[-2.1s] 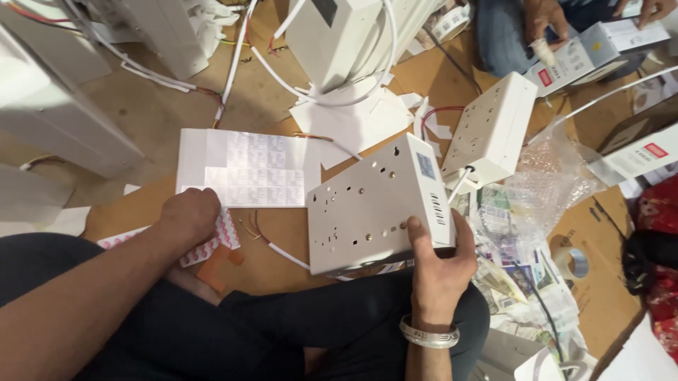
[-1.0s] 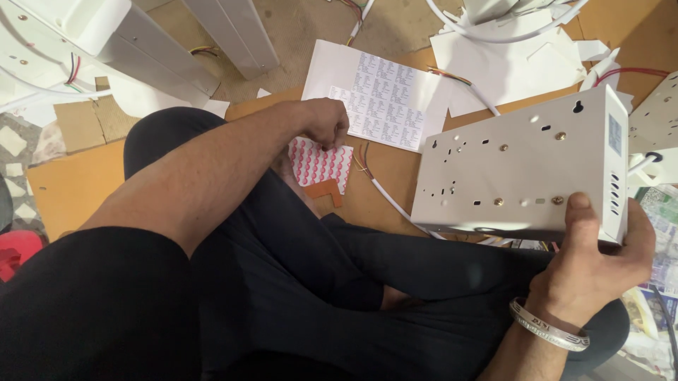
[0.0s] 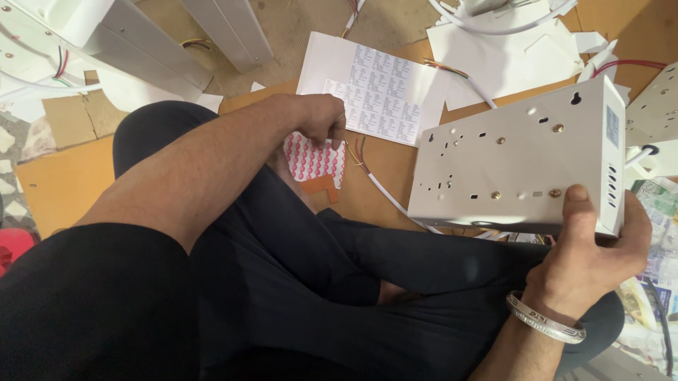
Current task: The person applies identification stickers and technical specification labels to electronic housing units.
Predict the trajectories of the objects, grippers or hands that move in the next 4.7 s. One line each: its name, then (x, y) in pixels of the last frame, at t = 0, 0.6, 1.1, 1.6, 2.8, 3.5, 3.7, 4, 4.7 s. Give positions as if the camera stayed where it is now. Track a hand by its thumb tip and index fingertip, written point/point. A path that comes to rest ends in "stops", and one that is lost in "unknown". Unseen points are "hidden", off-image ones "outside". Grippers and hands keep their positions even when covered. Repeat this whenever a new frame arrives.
left hand: (315, 147)/(334, 146) (313, 149)/(332, 145) (316, 150)/(330, 145) (309, 138)/(320, 137) (321, 141)/(327, 133) (321, 141)/(328, 136) (322, 140)/(326, 137) (322, 139)/(328, 134) (323, 134)/(323, 132)

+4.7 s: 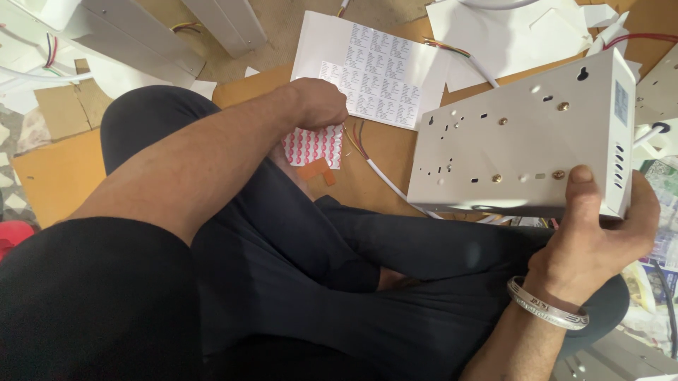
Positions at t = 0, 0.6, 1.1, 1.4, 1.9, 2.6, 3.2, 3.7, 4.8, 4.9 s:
white metal housing with blue label: (523, 141) (524, 140) (526, 139) (525, 138) (525, 143) (483, 191) stops
left hand: (320, 120)/(320, 118) (320, 128)/(324, 121) (316, 132)/(327, 132) (320, 129)/(316, 128) (313, 138)/(332, 124) (313, 128)/(323, 123) (312, 137)/(320, 127) (306, 131)/(320, 115) (316, 131)/(324, 127) (316, 131)/(325, 127)
right hand: (584, 174)/(620, 164) (584, 175)/(625, 164) (586, 173)/(625, 162) (585, 172)/(625, 163) (568, 186)/(631, 177) (493, 278)/(578, 243) (328, 161)/(353, 140) (323, 145)/(317, 140) (330, 138)/(323, 134) (330, 139)/(323, 134)

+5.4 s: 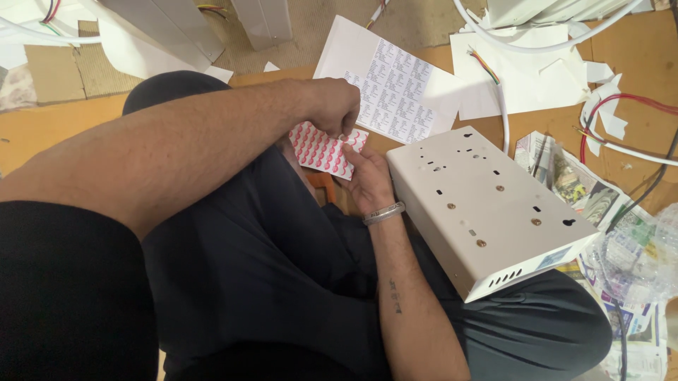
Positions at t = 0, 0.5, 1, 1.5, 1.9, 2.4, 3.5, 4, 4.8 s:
white metal housing with blue label: (487, 211) (487, 211) (487, 211) (487, 211) (487, 211) (487, 211) (485, 223) (486, 221) (501, 201)
small round pink sticker: (344, 138) (344, 137) hidden hidden hidden hidden (494, 222) (491, 218) (492, 190)
left hand: (330, 136)/(343, 132) (334, 134)/(342, 133) (374, 131)/(382, 115) (438, 207)/(450, 185) (441, 193)/(456, 182) (551, 225)/(568, 212) (491, 224)/(485, 214) (491, 224)/(474, 202) (448, 152)/(449, 143)
right hand: (347, 145)/(339, 141) (347, 146)/(340, 141) (362, 182)/(381, 159) (448, 223)/(460, 203) (555, 258)/(553, 248) (573, 247)/(555, 210) (648, 230)/(658, 215) (655, 234)/(588, 218) (486, 249)/(554, 231)

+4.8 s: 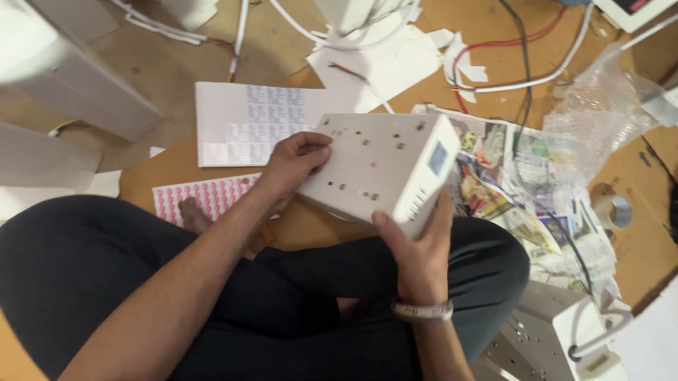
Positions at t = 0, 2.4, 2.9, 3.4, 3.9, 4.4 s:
white metal housing with blue label: (379, 171) hidden hidden (488, 128) stops
white sheet of specification labels: (260, 124) (260, 124) (260, 124) (260, 124) (272, 113) (275, 114)
left hand: (330, 149)/(330, 141) (237, 106)/(232, 71) outside outside outside (213, 142)/(186, 126)
right hand: (378, 217)/(428, 176) (374, 65)/(408, 24) (356, 104)/(370, 71) (339, 131)/(346, 98) (315, 142)/(347, 111) (318, 142)/(350, 109)

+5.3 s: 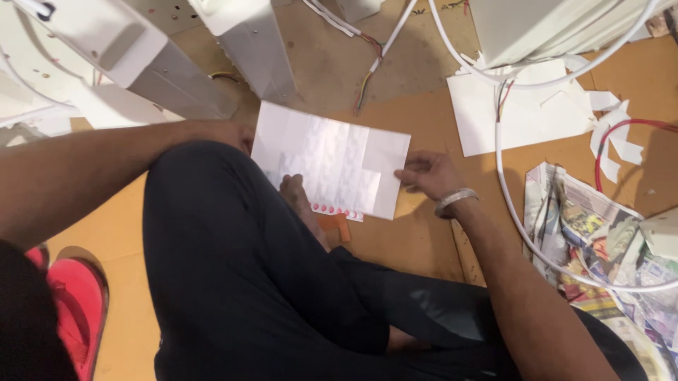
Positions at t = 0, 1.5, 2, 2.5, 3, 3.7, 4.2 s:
white metal housing with vents: (250, 44) (256, 34) (528, 67) (507, 224) (516, 247) (513, 260) (515, 248)
white sheet of specification labels: (331, 162) (319, 182) stops
orange notched template: (335, 225) (335, 225) (335, 225) (335, 225) (335, 225) (427, 246) (628, 290)
left hand: (249, 163)/(253, 156) (208, 23)/outside outside (456, 144)/(461, 153) (429, 188)/(418, 187) (392, 181)/(394, 181) (511, 279)/(544, 265)
right hand: (399, 173)/(401, 163) (415, 157)/(424, 141) (569, 158)/(587, 99) (501, 236)/(614, 210) (482, 276)/(585, 271) (467, 286)/(594, 282) (480, 278)/(563, 259)

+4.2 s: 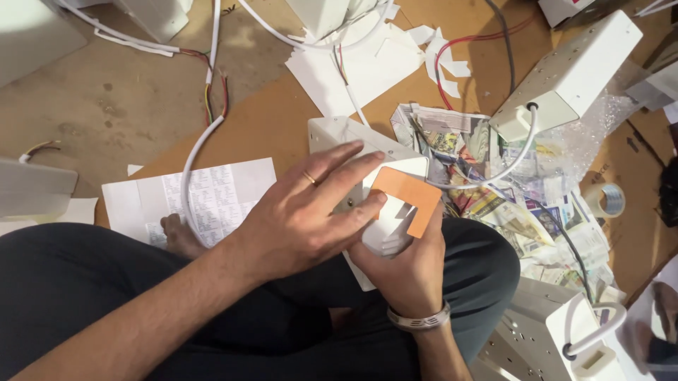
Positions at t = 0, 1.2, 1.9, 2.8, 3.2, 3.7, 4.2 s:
white metal housing with vents: (366, 190) (366, 202) (357, 193) (359, 181) (356, 180) (358, 176) (359, 174)
orange notched template: (407, 197) (386, 176) (368, 136) (379, 121) (373, 120) (374, 115) (376, 114)
left hand: (361, 222)/(375, 198) (366, 178)/(360, 164) (372, 135)/(374, 120) (378, 115)/(385, 101) (375, 113)/(386, 100) (378, 109)/(384, 96) (379, 108)/(384, 94)
right hand: (351, 230)/(404, 182) (410, 186)/(420, 158) (398, 149)/(397, 135) (242, 215)/(268, 182) (250, 210)/(275, 178) (236, 217)/(252, 199) (247, 211)/(255, 204)

